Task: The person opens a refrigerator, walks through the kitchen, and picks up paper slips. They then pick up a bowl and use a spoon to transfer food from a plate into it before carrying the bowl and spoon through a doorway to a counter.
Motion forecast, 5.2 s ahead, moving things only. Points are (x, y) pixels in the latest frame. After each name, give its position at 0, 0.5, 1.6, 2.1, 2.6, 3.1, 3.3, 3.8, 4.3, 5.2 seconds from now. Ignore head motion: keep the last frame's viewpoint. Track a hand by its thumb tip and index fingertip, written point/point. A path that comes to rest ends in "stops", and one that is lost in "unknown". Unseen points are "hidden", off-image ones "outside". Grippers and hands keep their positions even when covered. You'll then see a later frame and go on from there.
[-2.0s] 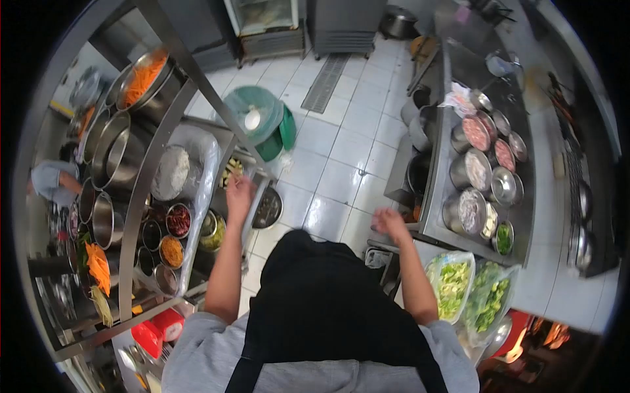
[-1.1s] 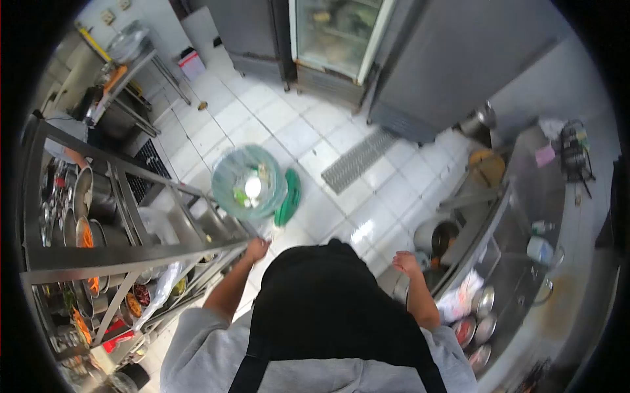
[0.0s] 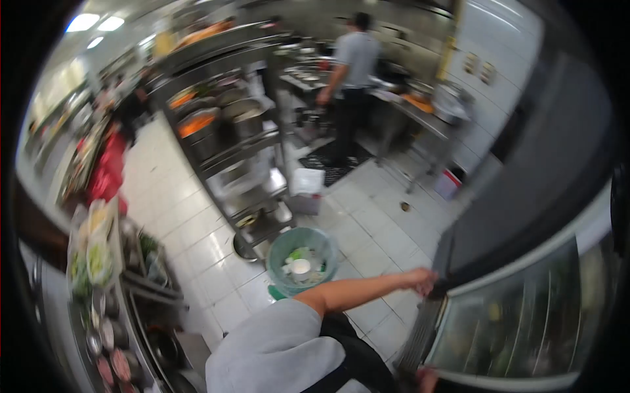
gray refrigerator door: (532, 162) (536, 192) (514, 121) (551, 166) hidden hidden hidden hidden hidden hidden
left hand: (434, 270)/(432, 278) (562, 188)/(553, 175) (497, 129)/(497, 127) (553, 182)/(548, 181) unknown
right hand: (430, 363)/(426, 362) (573, 274)/(583, 266) (568, 272)/(578, 268) (348, 372)/(346, 376) outside/(293, 392) (294, 283)/(296, 282) (327, 293)/(324, 290) (216, 268)/(219, 268) (240, 261)/(242, 260) (169, 176)/(171, 178)

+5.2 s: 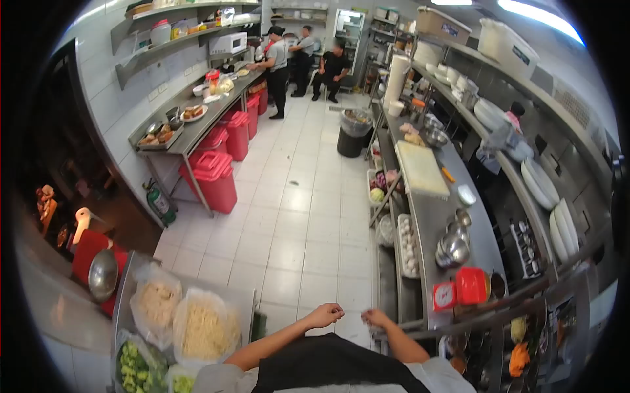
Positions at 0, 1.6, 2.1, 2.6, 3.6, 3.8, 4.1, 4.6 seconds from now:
left hand: (342, 309)/(341, 312) (284, 138)/(279, 144) (297, 90)/(301, 96) (324, 71)/(325, 75) (315, 84)/(311, 85) (304, 88)/(300, 90) (307, 81)/(309, 85) (293, 76)/(296, 79)
right hand: (363, 313)/(362, 315) (350, 170)/(349, 169) (317, 83)/(308, 87) (326, 84)/(327, 85) (326, 84)/(327, 85) (346, 101)/(346, 102) (361, 104)/(361, 105) (346, 83)/(345, 85)

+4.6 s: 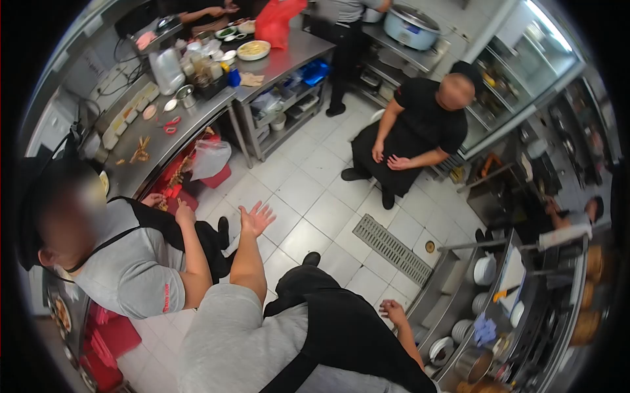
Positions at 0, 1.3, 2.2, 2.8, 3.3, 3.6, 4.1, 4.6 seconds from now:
left hand: (238, 203)/(259, 199) (263, 276)/(259, 284) (309, 258)/(302, 255) (318, 239)/(311, 241) (401, 250)/(396, 246) (426, 250)/(419, 246) (522, 213)/(517, 216) (564, 241)/(565, 237)
right hand: (385, 302)/(383, 300) (415, 270)/(414, 272) (407, 281)/(405, 282) (397, 285)/(397, 283) (433, 315)/(431, 315) (488, 302)/(490, 301) (495, 267)/(494, 267) (454, 306)/(451, 310)

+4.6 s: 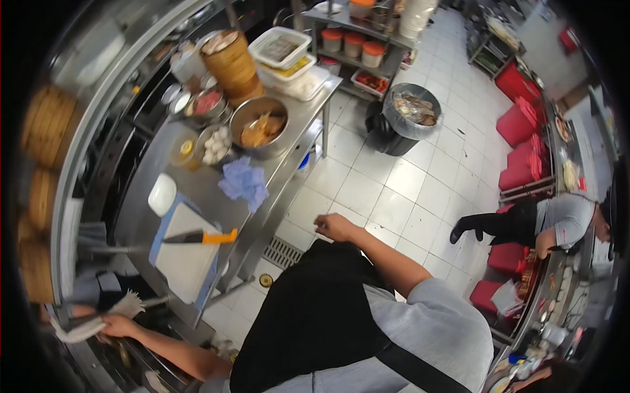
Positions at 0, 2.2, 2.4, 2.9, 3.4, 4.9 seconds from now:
white towel with red stripes: (100, 322) (91, 350) (97, 323) stops
small bunch of paper slips: (68, 249) (68, 249) (68, 249) (76, 262) (108, 260) (133, 229)
left hand: (100, 313)/(97, 317) outside/(103, 382) (75, 311)/(74, 308) (75, 286)/(73, 275) (109, 282)/(106, 273) (117, 307)/(105, 283)
right hand: (318, 229)/(317, 223) (307, 219)/(305, 219) (165, 204)/(163, 192) (75, 250)/(75, 245) (109, 250)/(105, 237) (132, 226)/(131, 224)

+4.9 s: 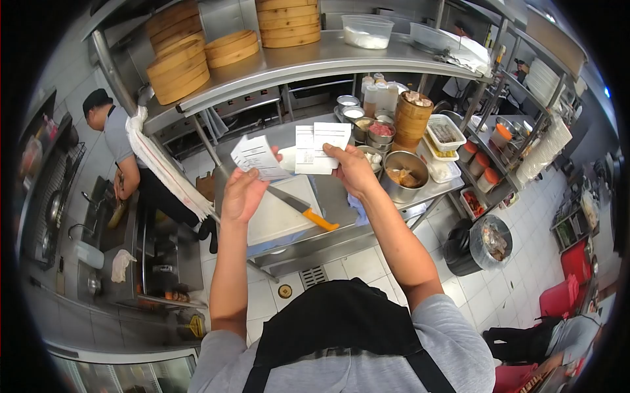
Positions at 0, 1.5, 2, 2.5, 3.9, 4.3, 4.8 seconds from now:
small bunch of paper slips: (321, 147) (310, 167) (306, 171) (311, 166) (353, 126) (472, 27) (456, 30)
single paper slip: (258, 157) (279, 173) (282, 173) (285, 174) (311, 169) (304, 216) (340, 219)
left hand: (257, 169)/(263, 147) (287, 170)/(292, 173) (291, 171)/(297, 175) (282, 165)/(295, 173) (300, 175)/(304, 173) (296, 219)/(299, 217) (333, 219)/(336, 219)
right hand: (327, 145)/(321, 143) (331, 164)/(329, 155) (322, 169)/(321, 157) (330, 162)/(327, 151) (361, 123)/(383, 91) (474, 23)/(492, 16) (459, 27)/(462, 28)

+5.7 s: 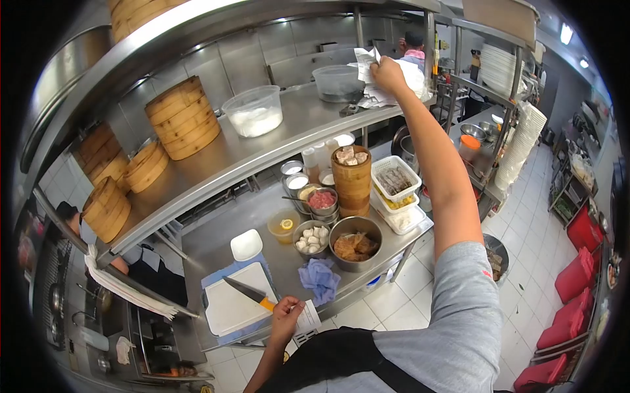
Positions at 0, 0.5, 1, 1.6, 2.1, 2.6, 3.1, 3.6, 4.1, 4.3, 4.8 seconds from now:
small bunch of paper slips: (367, 63) (382, 129) (308, 235) (275, 251) (268, 273) (230, 295) (215, 309) (215, 311) (260, 323) (296, 318) (363, 309)
single paper slip: (306, 317) (308, 306) (308, 313) (283, 334) (282, 339) (264, 336) (251, 388) (237, 362) (268, 351) (286, 348) (331, 341)
thick pile of paper slips: (381, 95) (375, 150) (295, 272) (270, 295) (272, 301) (244, 313) (222, 320) (224, 327) (261, 317) (289, 309) (347, 316)
left hand: (303, 302)/(300, 303) (304, 283)/(299, 267) (300, 285)/(284, 262) (261, 303)/(266, 291) (262, 308)/(264, 297) (245, 321)/(240, 314) (223, 380)/(236, 378) (222, 345)/(218, 337) (253, 325)/(255, 317) (281, 322)/(284, 315) (335, 320)/(338, 317)
right hand: (371, 61)/(380, 62) (391, 97)/(378, 102) (306, 235)/(300, 238) (274, 253)/(274, 238) (270, 272)/(265, 257) (227, 290)/(229, 289) (213, 301)/(215, 299) (214, 308)/(217, 307) (251, 337)/(256, 308) (288, 324)/(291, 311) (367, 304)/(364, 299)

